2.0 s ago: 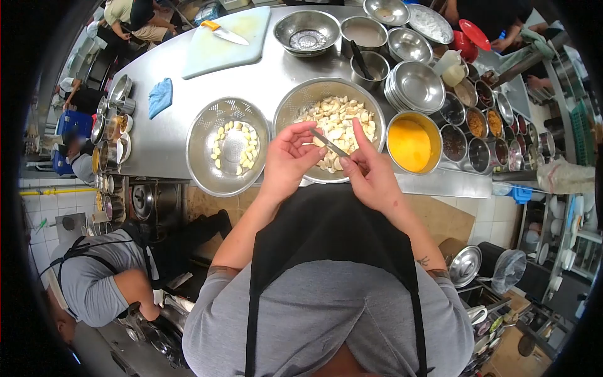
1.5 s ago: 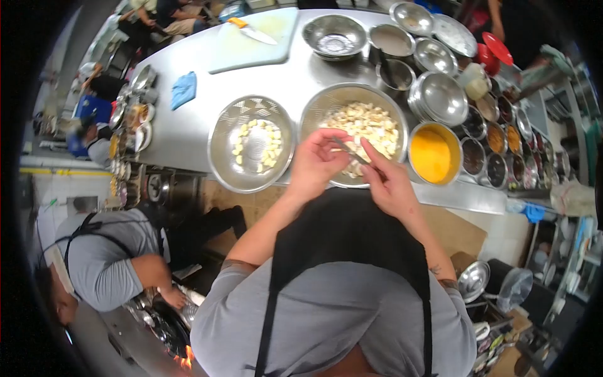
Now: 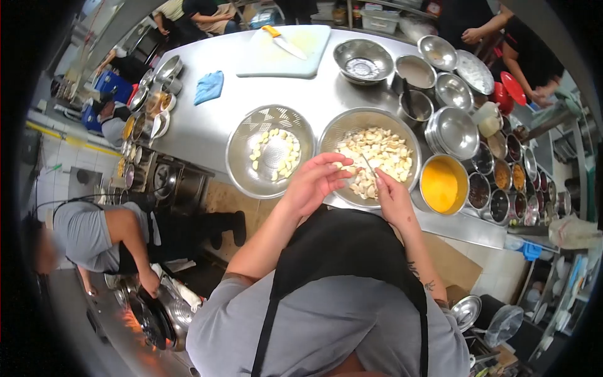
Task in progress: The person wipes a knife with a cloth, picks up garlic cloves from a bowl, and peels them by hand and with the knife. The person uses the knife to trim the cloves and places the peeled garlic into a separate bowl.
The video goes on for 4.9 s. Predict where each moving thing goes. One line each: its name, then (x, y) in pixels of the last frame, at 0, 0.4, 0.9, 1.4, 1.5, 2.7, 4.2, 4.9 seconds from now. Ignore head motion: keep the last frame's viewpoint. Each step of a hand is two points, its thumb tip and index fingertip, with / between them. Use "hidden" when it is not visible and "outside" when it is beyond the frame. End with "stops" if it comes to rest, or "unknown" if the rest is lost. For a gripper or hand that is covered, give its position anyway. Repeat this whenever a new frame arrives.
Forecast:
small paring knife: (374, 173) (377, 181) (386, 170) (394, 174) (392, 174) (390, 169) (381, 170) (375, 172)
left hand: (334, 167)/(342, 158) (286, 166)/(280, 147) (344, 174)/(352, 167) (351, 173)/(358, 169) (345, 173)/(350, 171) (364, 178)/(368, 170) (359, 175)/(365, 167) (360, 172)/(369, 170)
right hand: (379, 182)/(376, 171) (378, 181)/(376, 183) (382, 178)/(387, 164) (383, 180)/(385, 173) (382, 181)/(385, 173) (388, 174)/(381, 176) (382, 181)/(380, 170) (378, 181)/(376, 173)

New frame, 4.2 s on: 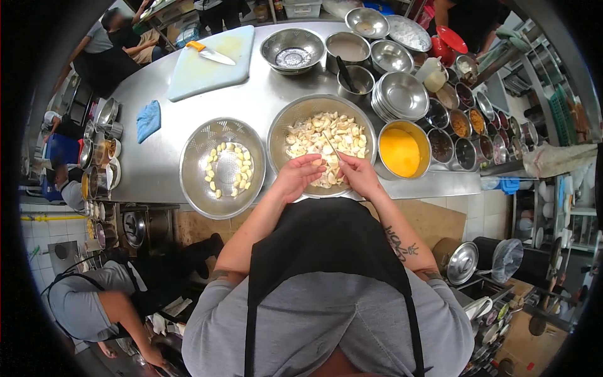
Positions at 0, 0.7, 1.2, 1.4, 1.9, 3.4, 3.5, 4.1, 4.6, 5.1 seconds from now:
small paring knife: (336, 154) (331, 157) (322, 164) (321, 165) (322, 166) (328, 162) (328, 160) (334, 154) (334, 159) (331, 163)
left hand: (316, 165)/(319, 156) (316, 162)/(324, 158) (323, 170)/(328, 168) (322, 174)/(325, 177) (326, 171)/(327, 178) (322, 166)/(329, 164) (323, 167)/(329, 164) (315, 158)/(317, 154) (317, 158)/(318, 152) (319, 159)/(322, 151)
right hand: (340, 164)/(336, 154) (336, 166)/(332, 158) (329, 175)/(322, 159) (328, 175)/(321, 161) (329, 172)/(326, 169) (334, 165)/(336, 173) (334, 162)/(334, 170) (338, 156)/(333, 150) (330, 168)/(326, 150) (329, 167)/(324, 159)

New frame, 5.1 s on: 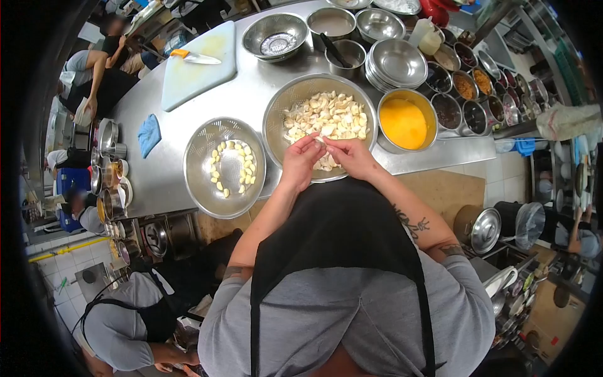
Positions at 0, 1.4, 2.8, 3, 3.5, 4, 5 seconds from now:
small paring knife: (330, 146) (326, 142) (332, 143) (331, 144) (333, 137) (339, 138) (341, 135)
garlic clove: (320, 138) (318, 138) (323, 141) (322, 143) (297, 139) (234, 150) hidden
left hand: (317, 143)/(319, 134) (317, 143)/(313, 138) (318, 145)/(318, 137) (321, 146)/(320, 138) (297, 142)/(296, 132) (240, 155)/(233, 146) (312, 151)/(312, 148)
right hand: (329, 150)/(323, 142) (331, 147)/(322, 135) (330, 147)/(323, 132) (329, 147)/(319, 139) (335, 137)/(332, 150) (339, 134)/(335, 125) (340, 132)/(331, 135)

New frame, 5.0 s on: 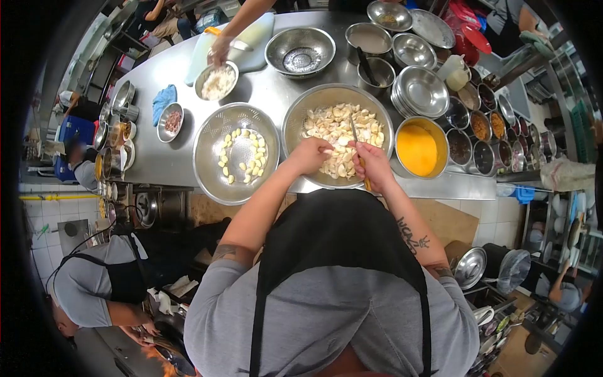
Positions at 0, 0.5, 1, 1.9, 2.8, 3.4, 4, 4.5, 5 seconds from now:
small paring knife: (358, 148) (339, 149) (339, 151) (345, 158) (352, 146) (343, 151) (343, 154) stops
garlic clove: (331, 152) (340, 154) (341, 156) (341, 156) (345, 155) (334, 148) stops
left hand: (326, 157)/(326, 154) (336, 152)/(339, 156) (335, 155)/(338, 158) (335, 152)/(340, 152) (342, 163)/(343, 156) (333, 153)/(330, 145) (334, 153)/(333, 145) stops
right hand: (358, 145)/(349, 146) (343, 161)/(338, 147) (342, 162)/(339, 148) (346, 159)/(341, 156) (356, 152)/(349, 150) (347, 159)/(341, 146) (346, 162)/(338, 149) stops

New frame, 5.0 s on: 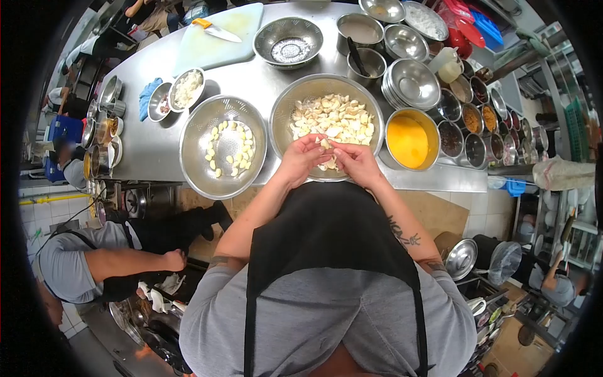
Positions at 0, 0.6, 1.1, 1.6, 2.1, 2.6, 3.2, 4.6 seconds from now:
garlic clove: (325, 143) (322, 141) (326, 140) (326, 143) (332, 142) (327, 143) (339, 142) (329, 137)
left hand: (322, 147)/(326, 137) (316, 143)/(319, 136) (320, 144)/(322, 137) (323, 147)/(323, 142) (333, 148)/(331, 143) (329, 143)/(329, 141) (337, 142)/(338, 140) (325, 136)/(326, 133)
right hand: (335, 152)/(328, 143) (339, 148)/(334, 143) (332, 154)/(327, 138) (332, 154)/(327, 139) (341, 148)/(334, 146) (343, 142)/(340, 148) (346, 142)/(338, 142) (335, 145)/(331, 134)

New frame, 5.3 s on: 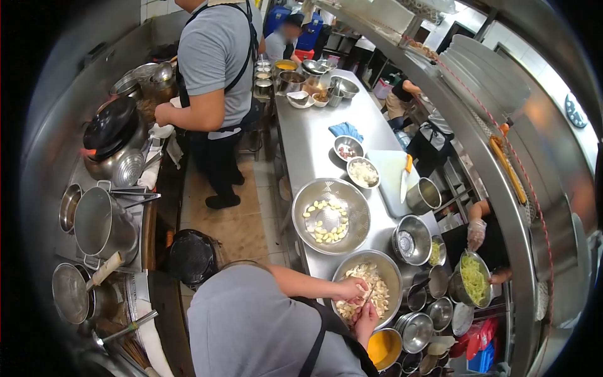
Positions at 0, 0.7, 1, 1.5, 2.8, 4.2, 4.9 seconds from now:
left hand: (365, 295)/(367, 292) (365, 294)/(366, 291) (361, 302)/(365, 290) (365, 300)/(366, 295) (370, 299)/(372, 296) (331, 227)/(335, 219) (228, 322)/(231, 322)
right hand: (368, 304)/(362, 304) (370, 305)/(369, 298) (373, 304)/(369, 301) (374, 303)/(367, 305) (373, 305)/(372, 297) (361, 297)/(363, 297) (356, 306)/(366, 291)

